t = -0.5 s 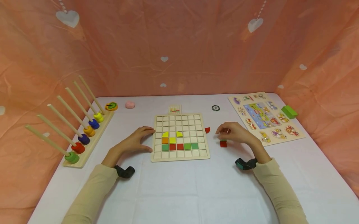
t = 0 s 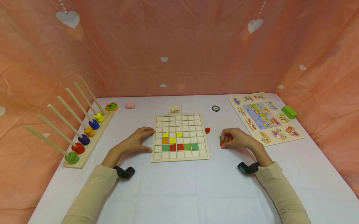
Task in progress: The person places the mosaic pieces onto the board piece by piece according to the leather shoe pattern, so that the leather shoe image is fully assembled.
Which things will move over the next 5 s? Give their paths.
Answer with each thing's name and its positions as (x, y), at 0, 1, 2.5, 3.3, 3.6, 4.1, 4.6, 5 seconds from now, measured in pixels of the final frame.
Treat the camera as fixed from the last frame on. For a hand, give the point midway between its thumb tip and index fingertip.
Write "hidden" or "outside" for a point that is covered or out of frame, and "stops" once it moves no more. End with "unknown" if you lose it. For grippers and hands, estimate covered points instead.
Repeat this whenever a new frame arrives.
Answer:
red square mosaic tile: (222, 144) (211, 136) (180, 140) (190, 131) (208, 122) (211, 122) stops
green square mosaic tile: (223, 139) (223, 139) (223, 139) (223, 139) (223, 139) (223, 139) (211, 135) (185, 139)
right hand: (220, 144) (207, 139) (176, 139) (187, 130) (205, 121) (218, 137) (210, 136) (184, 141)

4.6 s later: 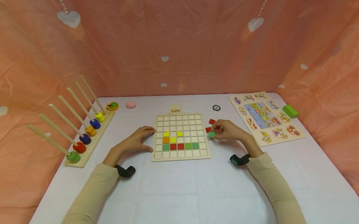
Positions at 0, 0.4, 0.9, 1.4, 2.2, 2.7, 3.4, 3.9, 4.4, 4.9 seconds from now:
red square mosaic tile: (212, 122) (212, 122) (212, 122) (212, 122) (212, 122) (210, 121) (188, 139) stops
green square mosaic tile: (211, 134) (185, 139) (180, 141) stops
right hand: (210, 136) (185, 140) (178, 143) (179, 140) (208, 119) (207, 122) (186, 140) (185, 140) (184, 141) (201, 126)

